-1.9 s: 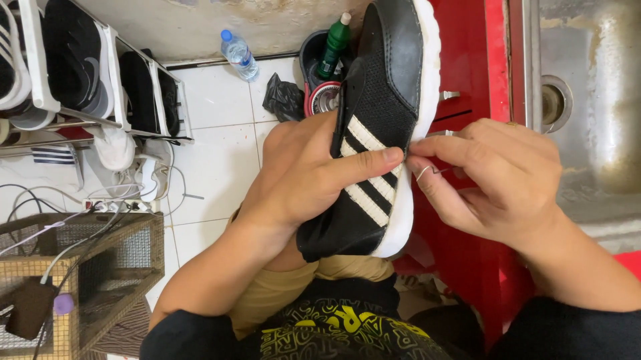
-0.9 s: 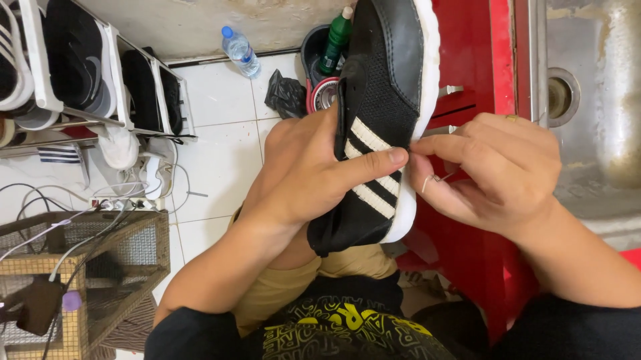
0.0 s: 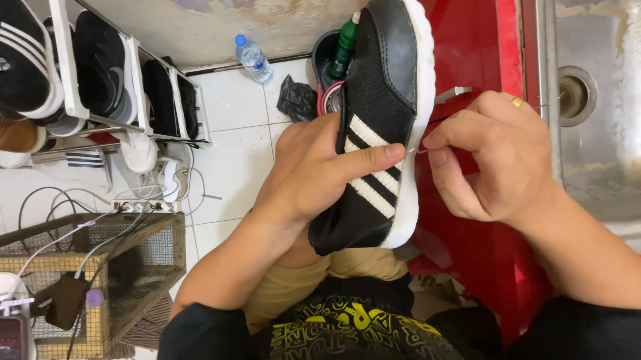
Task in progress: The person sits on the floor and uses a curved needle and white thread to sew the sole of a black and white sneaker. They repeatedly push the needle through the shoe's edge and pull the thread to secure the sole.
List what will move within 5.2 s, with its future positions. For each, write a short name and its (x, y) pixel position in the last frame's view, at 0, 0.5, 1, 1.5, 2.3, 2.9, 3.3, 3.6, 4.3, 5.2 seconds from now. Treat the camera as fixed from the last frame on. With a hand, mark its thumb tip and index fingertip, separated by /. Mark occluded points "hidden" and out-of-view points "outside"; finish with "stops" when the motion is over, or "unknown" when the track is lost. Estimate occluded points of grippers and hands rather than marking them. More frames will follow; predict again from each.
black sneaker with white stripes and white sole: (383, 125) (384, 123) (379, 123) (373, 120) (373, 119) (373, 117) (377, 121) (375, 122) (373, 119) (371, 117)
double-ended curved metal needle tool: (481, 130) (491, 114) (496, 122) (490, 128) (493, 124) (498, 125) (491, 124) (486, 127) (490, 117) (488, 121)
left hand: (399, 143)/(379, 147) (397, 144)/(380, 146) (398, 157)/(380, 138) (387, 152)/(375, 145) (387, 153)/(375, 144) (388, 151)/(380, 136) (391, 155)/(382, 141) (389, 151)/(382, 142) (388, 154)/(377, 138) (387, 152)/(389, 124)
right hand: (445, 135)/(439, 137) (464, 121)/(448, 130) (467, 131)/(444, 142) (450, 139)/(426, 145) (454, 138)/(419, 142) (458, 137)/(423, 143) (452, 135)/(422, 147) (448, 140)/(423, 165) (451, 134)/(422, 151) (453, 133)/(426, 146)

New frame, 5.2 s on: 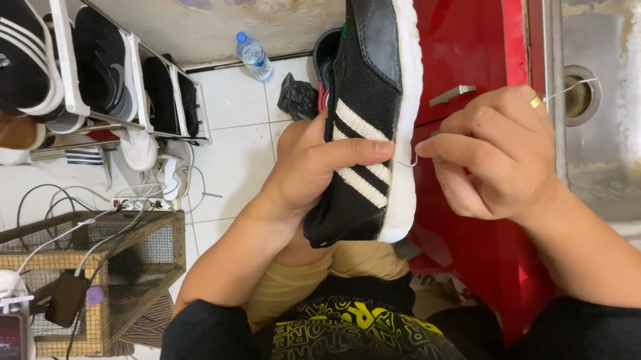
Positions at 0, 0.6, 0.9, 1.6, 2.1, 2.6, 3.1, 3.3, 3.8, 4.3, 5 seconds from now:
double-ended curved metal needle tool: (491, 120) (495, 120) (491, 119) (492, 124) (495, 133) (503, 116) (498, 128) (497, 129) (498, 130) (500, 131) (500, 136)
left hand: (389, 151)/(391, 123) (384, 159)/(383, 118) (383, 160)/(380, 128) (385, 158)/(379, 114) (390, 152)/(365, 84) (391, 153)/(367, 85) (392, 153)/(367, 90) stops
right hand: (455, 132)/(429, 145) (462, 119)/(432, 136) (453, 132)/(425, 145) (464, 131)/(425, 140) (459, 138)/(419, 143) (462, 120)/(442, 131) (453, 134)/(426, 142) (452, 134)/(427, 142) (452, 136)/(428, 146) stops

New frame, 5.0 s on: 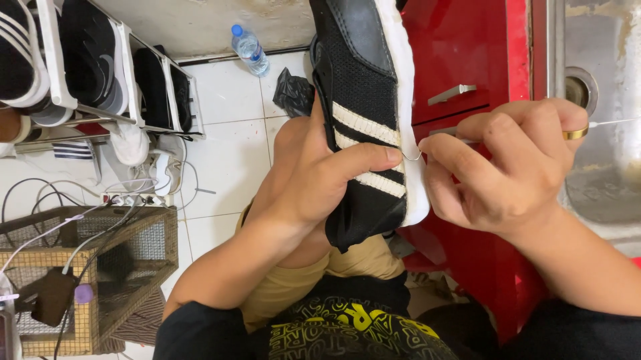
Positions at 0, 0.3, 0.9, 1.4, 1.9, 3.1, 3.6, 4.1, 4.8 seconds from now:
double-ended curved metal needle tool: (503, 136) (504, 135) (503, 137) (502, 138) (493, 140) (488, 157) (491, 143) (487, 152) (487, 156)
left hand: (394, 152)/(372, 85) (394, 154)/(371, 91) (395, 155)/(371, 84) (392, 152)/(372, 89) (387, 152)/(373, 104) (390, 156)/(376, 91) (392, 160)/(376, 102) (391, 158)/(381, 102) (385, 155)/(374, 95)
right hand: (455, 138)/(433, 145) (468, 138)/(434, 141) (457, 140)/(431, 149) (457, 140)/(426, 142) (445, 134)/(426, 137) (437, 139)/(423, 145) (446, 141)/(425, 150) (433, 139)/(422, 151) (434, 146)/(422, 156)

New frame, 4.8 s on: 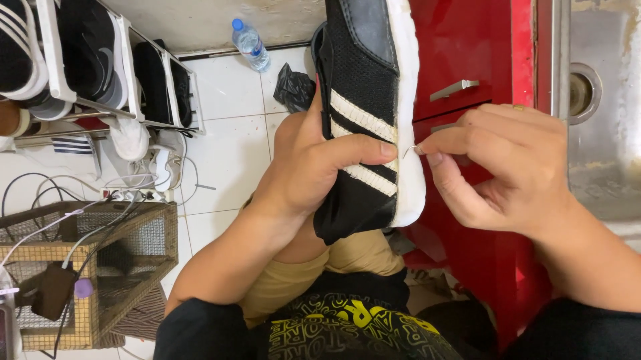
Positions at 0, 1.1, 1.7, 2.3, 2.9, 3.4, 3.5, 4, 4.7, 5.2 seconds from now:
double-ended curved metal needle tool: (491, 152) (496, 139) (500, 136) (498, 136) (497, 138) (497, 138) (496, 136) (494, 137) (499, 143) (495, 139)
left hand: (389, 150)/(377, 90) (394, 155)/(385, 109) (393, 153)/(386, 102) (393, 151)/(383, 104) (394, 154)/(386, 114) (395, 151)/(380, 102) (396, 151)/(379, 103) (397, 154)/(382, 115) (393, 150)/(379, 105) (392, 151)/(378, 102)
right hand: (437, 142)/(425, 151) (447, 143)/(429, 149) (449, 141)/(432, 144) (451, 140)/(431, 148) (449, 145)/(430, 153) (446, 139)/(428, 149) (445, 139)/(429, 148) (446, 144)/(429, 151) stops

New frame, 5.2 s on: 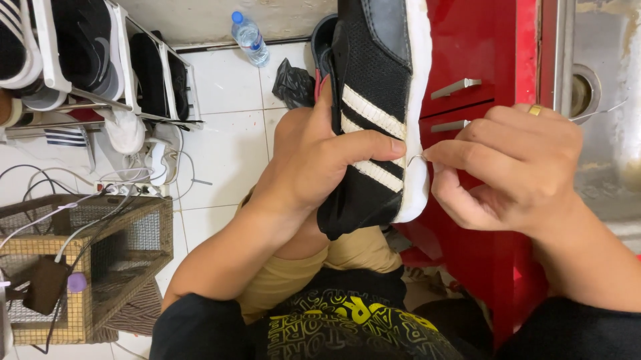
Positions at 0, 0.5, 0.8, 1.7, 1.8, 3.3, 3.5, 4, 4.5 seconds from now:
black sneaker with white stripes and white sole: (379, 105) (370, 102) (377, 100) (399, 119) (398, 119) (319, 198) (324, 198) (332, 153) (350, 162)
double-ended curved metal needle tool: (499, 136) (494, 132) (502, 131) (489, 157) (483, 160) (440, 115) (420, 122) (457, 85) (461, 111)
left hand: (398, 145)/(383, 97) (394, 140)/(378, 79) (410, 153)/(372, 78) (409, 146)/(394, 93) (411, 153)/(388, 96) (310, 189)/(343, 147) (327, 191)/(347, 170) (335, 156)/(355, 140) (345, 133)/(374, 152)
right hand: (451, 145)/(434, 154) (453, 135)/(426, 148) (443, 147)/(441, 138) (435, 134)/(444, 126) (434, 133)/(441, 130) (452, 116)/(428, 113) (430, 118)/(414, 117) (416, 100)/(394, 96) (416, 122)/(399, 119)

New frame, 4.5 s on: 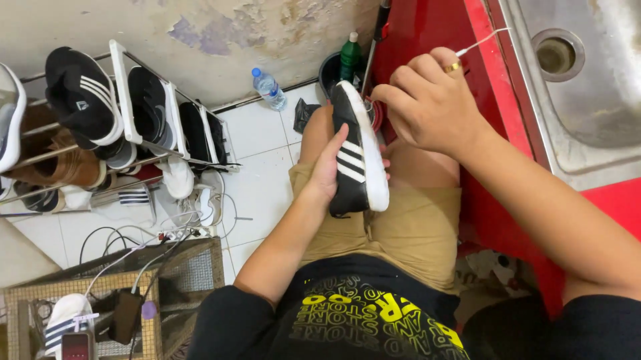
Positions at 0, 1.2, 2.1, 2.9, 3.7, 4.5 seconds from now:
black sneaker with white stripes and white sole: (358, 150) (431, 224) (525, 267) (558, 306) (555, 321) (554, 321)
double-ended curved metal needle tool: (426, 72) (552, 265) outside outside outside outside
left hand: (346, 124)/(377, 138) (435, 225)/(445, 228) (539, 268)/(545, 264) (577, 306)/(574, 294) (576, 339)/(546, 273) (570, 340)/(545, 283)
right hand: (393, 91)/(379, 92) (505, 262)/(490, 251) (594, 352)/(578, 352) (622, 313)/(618, 315) (573, 330)/(590, 319) (582, 326)/(595, 321)

